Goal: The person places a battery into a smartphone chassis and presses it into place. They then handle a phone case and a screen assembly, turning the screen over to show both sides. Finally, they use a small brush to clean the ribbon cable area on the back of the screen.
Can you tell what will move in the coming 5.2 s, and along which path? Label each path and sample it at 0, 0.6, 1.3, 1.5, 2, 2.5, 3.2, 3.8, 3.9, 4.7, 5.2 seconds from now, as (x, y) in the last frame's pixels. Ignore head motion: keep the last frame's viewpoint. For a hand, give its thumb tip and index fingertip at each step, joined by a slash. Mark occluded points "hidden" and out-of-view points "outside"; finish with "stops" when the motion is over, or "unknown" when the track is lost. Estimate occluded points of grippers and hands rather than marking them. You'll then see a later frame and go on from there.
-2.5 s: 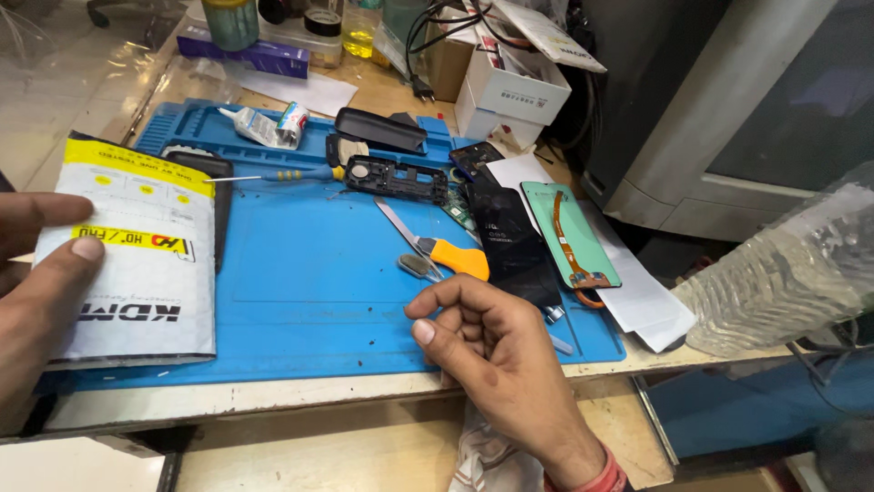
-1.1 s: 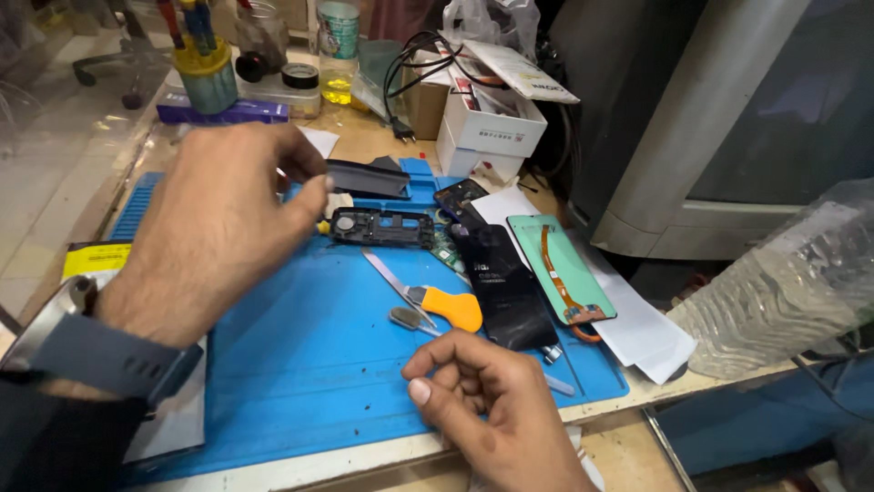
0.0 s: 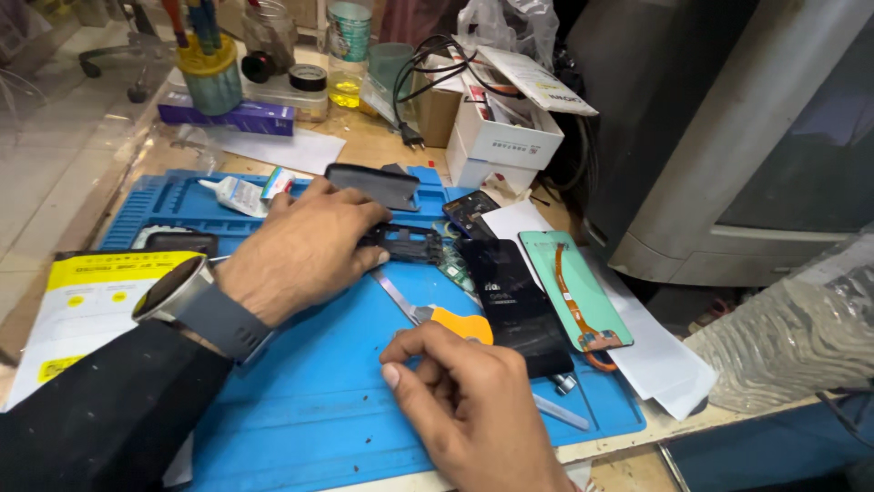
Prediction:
black keypad phone chassis: (399, 245) (399, 240) (390, 275) (397, 320) (414, 294) (421, 275) (391, 328) (362, 337) (361, 336) (347, 344) (349, 347)
left hand: (377, 263)/(380, 217) (376, 239)/(384, 216) (397, 236)/(394, 241) (411, 293)/(415, 287) (414, 226)/(426, 243) (376, 231)/(408, 213) (350, 161)/(345, 182) (262, 131)/(254, 128) (270, 132)/(264, 132) (394, 235)/(390, 221) (205, 300)/(152, 242)
right hand: (388, 374)/(394, 363) (391, 374)/(396, 367) (446, 319)/(471, 287) (438, 330)/(452, 292) (471, 318)/(473, 307) (464, 327)/(484, 292) (432, 343)/(449, 324) (367, 404)/(411, 368) (368, 404)/(409, 369) (353, 412)/(395, 367) (355, 400)/(398, 364)

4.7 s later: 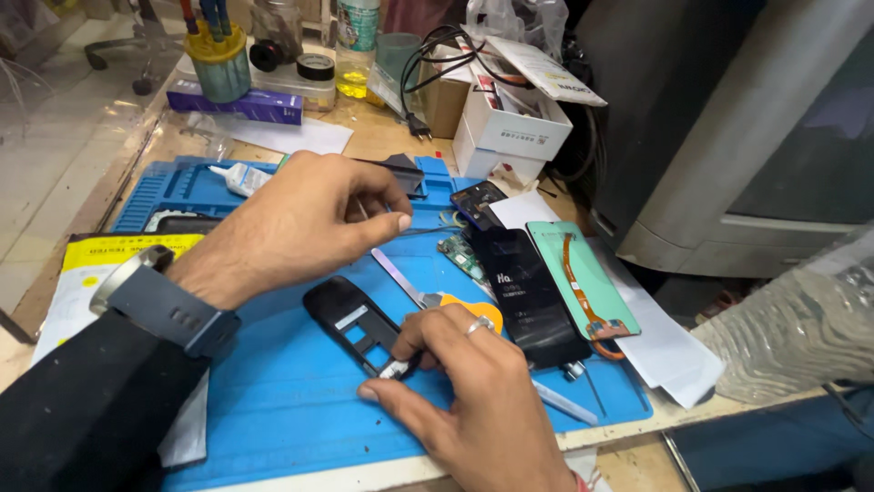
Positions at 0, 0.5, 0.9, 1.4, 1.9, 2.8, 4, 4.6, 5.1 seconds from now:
white and yellow KDM pouch: (85, 314) (85, 314) (146, 334) (179, 325) (303, 353) (112, 345) (68, 343) (71, 341) (76, 337)
black keypad phone chassis: (358, 328) (362, 326) (361, 325) (361, 326) (382, 343) (357, 323) (175, 310) (165, 322) (165, 317)
left hand: (403, 223)/(398, 209) (216, 285)/(164, 227) (227, 380)/(145, 297) (224, 376)/(167, 303) (340, 410)/(317, 341) (177, 401)/(107, 312) (149, 399)/(60, 334) (166, 394)/(149, 350) (142, 409)/(45, 343)
right hand: (362, 396)/(404, 353) (365, 385)/(407, 350) (367, 385)/(408, 347) (368, 388)/(406, 350) (369, 389)/(402, 347) (371, 380)/(406, 347) (154, 366)/(208, 320) (162, 384)/(193, 317) (255, 288)/(245, 215)

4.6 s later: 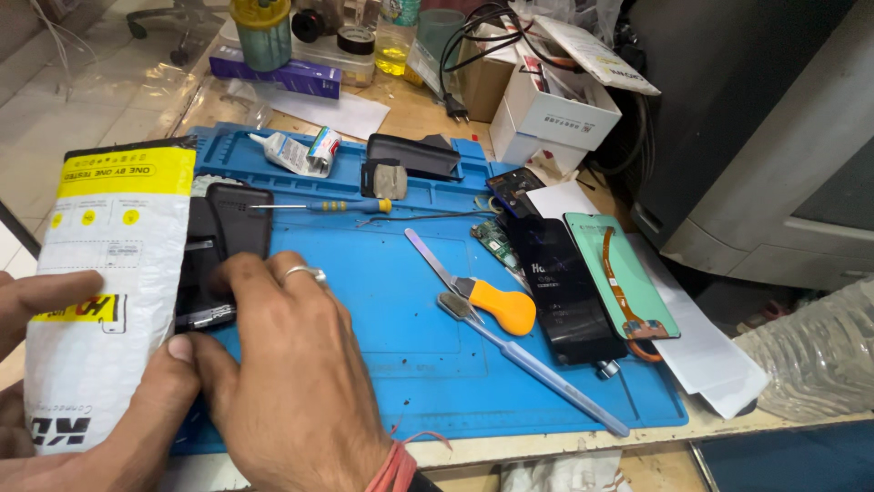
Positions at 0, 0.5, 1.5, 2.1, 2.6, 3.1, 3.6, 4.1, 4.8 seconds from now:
white and yellow KDM pouch: (109, 297) (115, 292) (149, 284) (229, 273) (231, 288) (229, 295) (229, 289) (211, 284) (213, 252)
blue and yellow screwdriver: (336, 206) (336, 206) (385, 213) (376, 278) (354, 289) (353, 289) (351, 287) (352, 287) (357, 315)
left hand: (194, 355)/(180, 312) (173, 368)/(86, 296) (222, 337)/(148, 263) (272, 322)/(232, 262) (265, 326)/(228, 274) (246, 315)/(173, 233) (195, 269)/(165, 222) (209, 275)/(170, 263) (361, 242)/(344, 200)
right hand: (195, 344)/(227, 281) (289, 257)/(283, 183) (396, 242)/(413, 243) (372, 307)/(396, 294) (331, 324)/(355, 295) (335, 339)/(352, 293) (335, 335)/(350, 295) (333, 333)/(349, 295) (339, 343)/(363, 294)

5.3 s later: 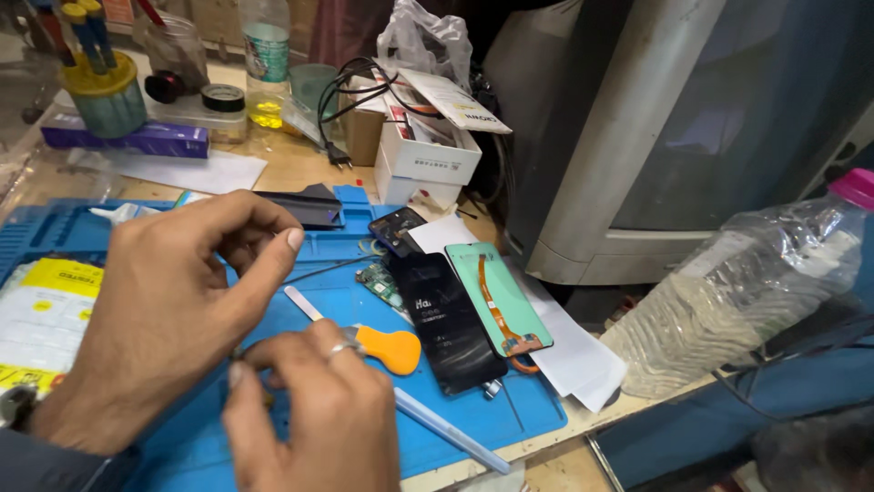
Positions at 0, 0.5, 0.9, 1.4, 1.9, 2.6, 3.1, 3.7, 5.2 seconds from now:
green-backed phone screen with orange ribbon cable: (498, 298) (498, 298) (498, 298) (489, 291) (491, 291) (495, 289) (491, 297) (476, 289) (320, 284)
left hand: (292, 241)/(287, 231) (296, 244)/(293, 237) (297, 244)/(295, 239) (297, 244)/(295, 237) (297, 242)/(295, 235) (299, 248)/(296, 238) (302, 245)/(299, 236) (305, 238)/(308, 241) (259, 198)/(289, 202)
right hand: (233, 375)/(250, 361) (499, 292)/(526, 234) (508, 305)/(529, 260) (467, 333)/(491, 300) (488, 323)/(495, 295) (481, 325)/(523, 283) (519, 306)/(543, 288) (527, 305)/(534, 290) (369, 323)/(345, 305)

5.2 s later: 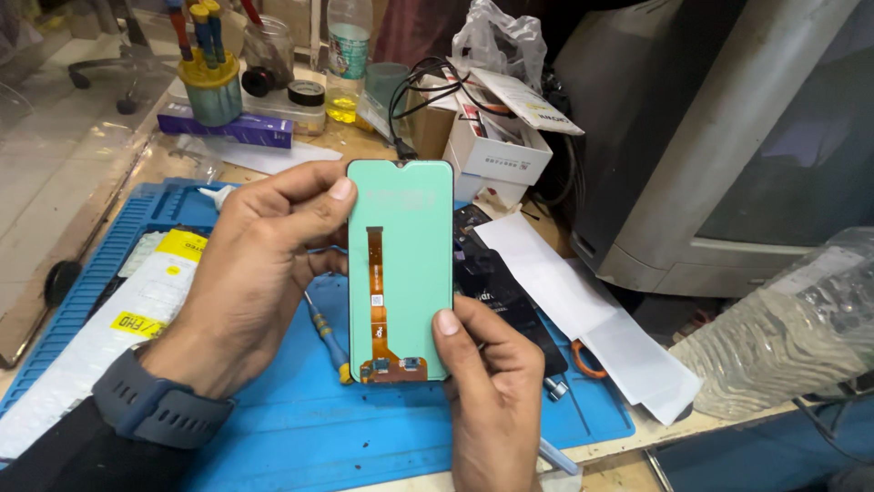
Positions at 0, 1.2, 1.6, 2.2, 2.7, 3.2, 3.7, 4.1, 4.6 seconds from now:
green-backed phone screen with orange ribbon cable: (400, 271) (349, 286) (384, 281) (379, 286) (394, 277) (452, 264) (470, 265) (491, 270) (519, 290)
left hand: (351, 186)/(375, 191) (342, 193)/(382, 184) (315, 162)/(361, 190) (327, 162)/(371, 183) (373, 231)/(414, 253) (400, 268)/(425, 259) (390, 265)/(407, 254) (380, 235)/(391, 241) (360, 216)/(371, 246)
right hand: (442, 313)/(416, 293) (410, 330)/(398, 279) (404, 342)/(419, 305) (397, 350)/(399, 302) (419, 342)/(407, 293) (444, 315)/(447, 263) (470, 302)/(452, 268) (491, 296)/(469, 267) (476, 302)/(459, 301)

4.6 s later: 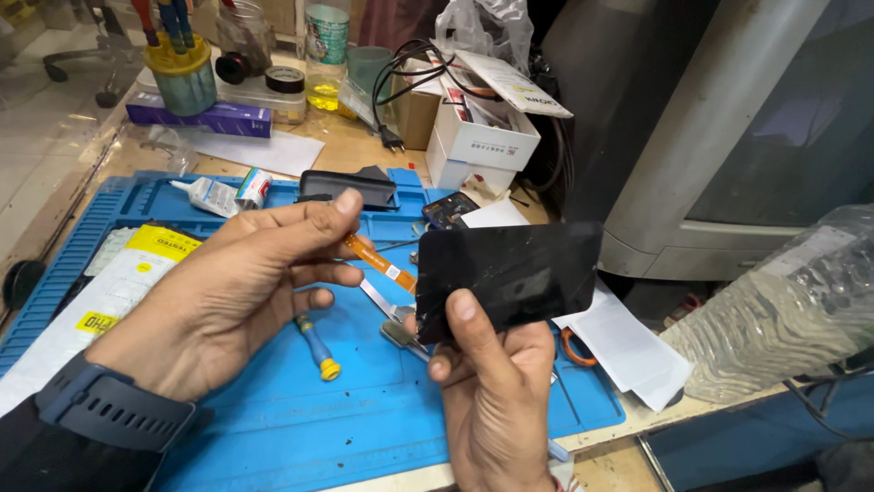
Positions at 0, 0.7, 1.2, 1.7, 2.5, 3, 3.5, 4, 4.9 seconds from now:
green-backed phone screen with orange ribbon cable: (505, 279) (496, 276) (460, 275) (385, 293) (362, 232) (372, 247) (372, 257) (370, 261) (368, 263)
left hand: (339, 206)/(352, 237) (338, 189)/(342, 239) (346, 199)/(361, 242) (390, 250)/(419, 259) (352, 193)/(372, 215) (344, 207)/(369, 221) (308, 161)/(369, 193) (317, 164)/(368, 198) (323, 158)/(362, 203)
right hand: (461, 292)/(445, 291) (468, 288)/(439, 285) (442, 302)/(422, 299) (374, 340)/(368, 339) (368, 359)/(373, 286) (399, 312)/(383, 316) (402, 316)/(389, 327) (401, 312)/(396, 327) (402, 315)/(385, 331)

